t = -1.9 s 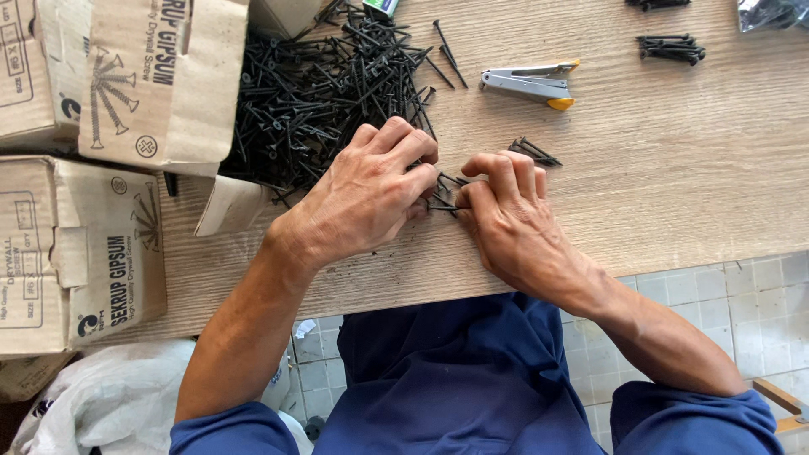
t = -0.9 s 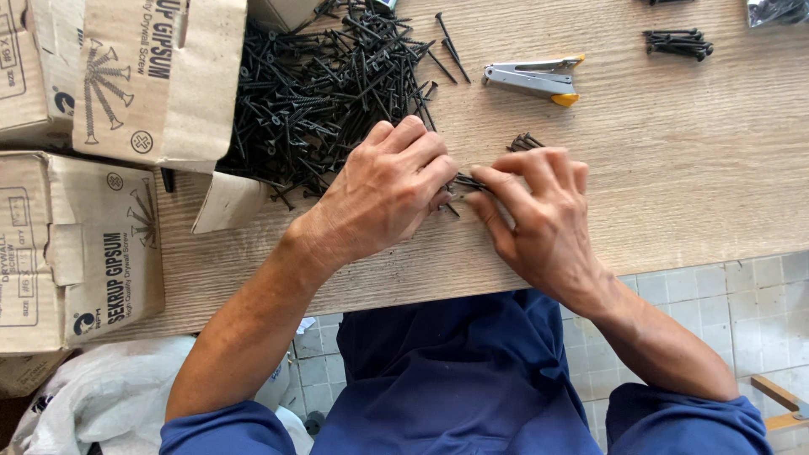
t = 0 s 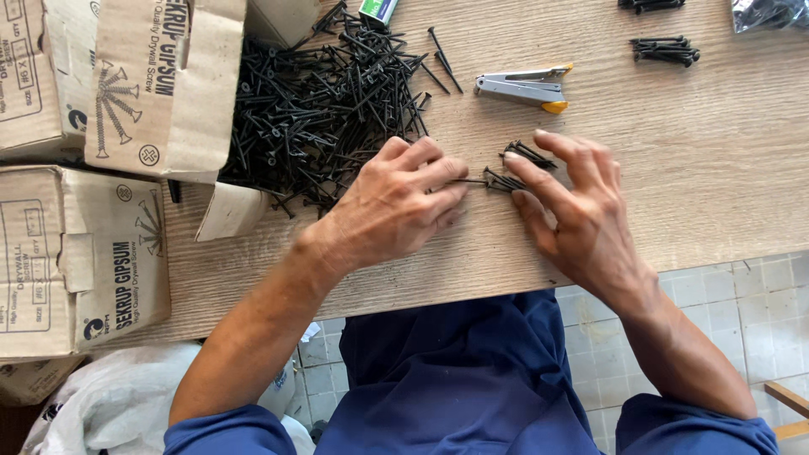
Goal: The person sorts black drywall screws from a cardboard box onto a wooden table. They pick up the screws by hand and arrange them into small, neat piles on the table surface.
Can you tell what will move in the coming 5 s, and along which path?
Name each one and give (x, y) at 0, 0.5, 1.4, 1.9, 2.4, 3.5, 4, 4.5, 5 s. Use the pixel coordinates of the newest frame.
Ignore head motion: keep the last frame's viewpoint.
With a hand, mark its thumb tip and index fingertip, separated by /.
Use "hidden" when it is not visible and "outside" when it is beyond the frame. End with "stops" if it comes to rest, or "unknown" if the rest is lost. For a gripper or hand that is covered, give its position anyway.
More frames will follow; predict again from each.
small bunch of black screws: (527, 157) (527, 157) (524, 181) (653, 107) (660, 103) (664, 111) stops
left hand: (464, 206)/(458, 191) (493, 218)/(474, 142) (495, 197)/(489, 173) (483, 191)/(473, 166) (441, 147)/(443, 140) (452, 214)/(440, 185) (470, 190)/(457, 193) (466, 208)/(461, 177) (472, 201)/(462, 190)
right hand: (517, 191)/(510, 162) (535, 200)/(559, 153) (514, 190)/(514, 170) (653, 115)/(652, 94) (652, 110)/(660, 78) (498, 206)/(495, 167) (496, 172)/(483, 155) (495, 148)/(474, 140) (492, 192)/(473, 148)

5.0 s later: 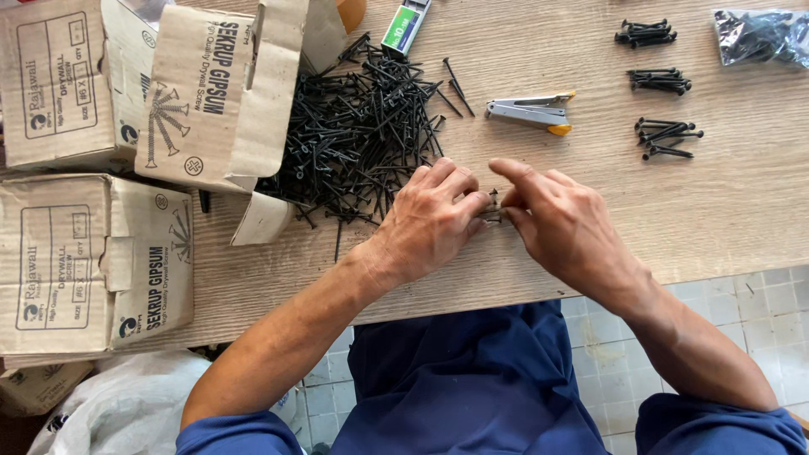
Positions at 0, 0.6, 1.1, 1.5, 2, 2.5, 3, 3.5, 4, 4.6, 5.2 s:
small bunch of black screws: (493, 212) (472, 192) (484, 207) (490, 212) (490, 223) (478, 225) stops
single black screw: (453, 75) (453, 75) (453, 75) (453, 75) (463, 70) (469, 67) (458, 70) (457, 62) (480, 167) hidden hidden
left hand: (488, 216)/(479, 206) (476, 204)/(471, 156) (483, 212)/(465, 202) (480, 212)/(481, 206) (483, 211)/(479, 216) (476, 197)/(462, 180) (433, 201)/(402, 176) (421, 194)/(394, 182) (402, 213)/(406, 184) (418, 193)/(427, 185) (405, 160)/(419, 140)
right hand: (506, 209)/(489, 167) (479, 149)/(478, 129) (497, 102)/(503, 107) (492, 186)/(497, 179) (480, 72)/(477, 73) (486, 80)/(477, 66) (487, 71)/(491, 68) (480, 76)/(461, 45) (498, 171)/(485, 147) (448, 194)/(457, 183) (442, 178)/(458, 177)

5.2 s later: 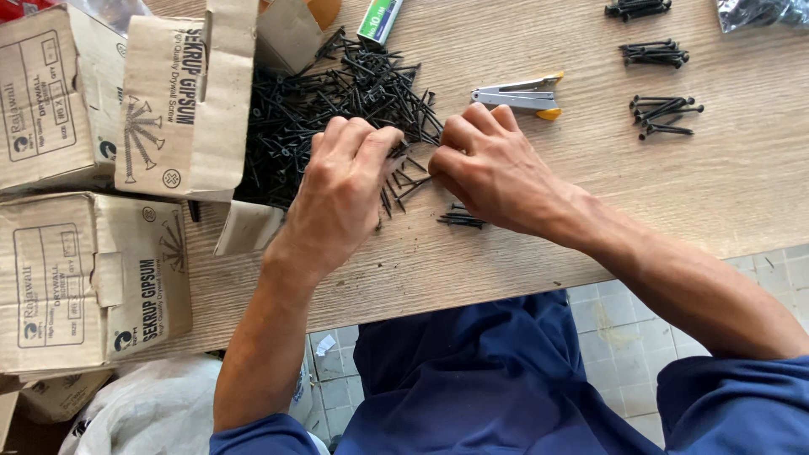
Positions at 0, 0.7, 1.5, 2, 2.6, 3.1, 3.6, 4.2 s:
small bunch of black screws: (461, 217) (461, 217) (461, 217) (461, 217) (473, 217) (476, 211) (623, 204) (695, 184)
left hand: (390, 158)/(403, 137) (468, 148)/(482, 148) (509, 165)/(510, 156) (477, 191)/(493, 191) (453, 221)/(460, 174) (460, 216)/(465, 201) (585, 224)/(596, 207) (643, 202)/(676, 174)
right hand: (432, 173)/(448, 171) (512, 170)/(508, 156) (546, 131)/(547, 125) (480, 141)/(496, 137) (489, 194)/(502, 183) (483, 219)/(476, 193) (640, 215)/(631, 184) (701, 196)/(694, 163)

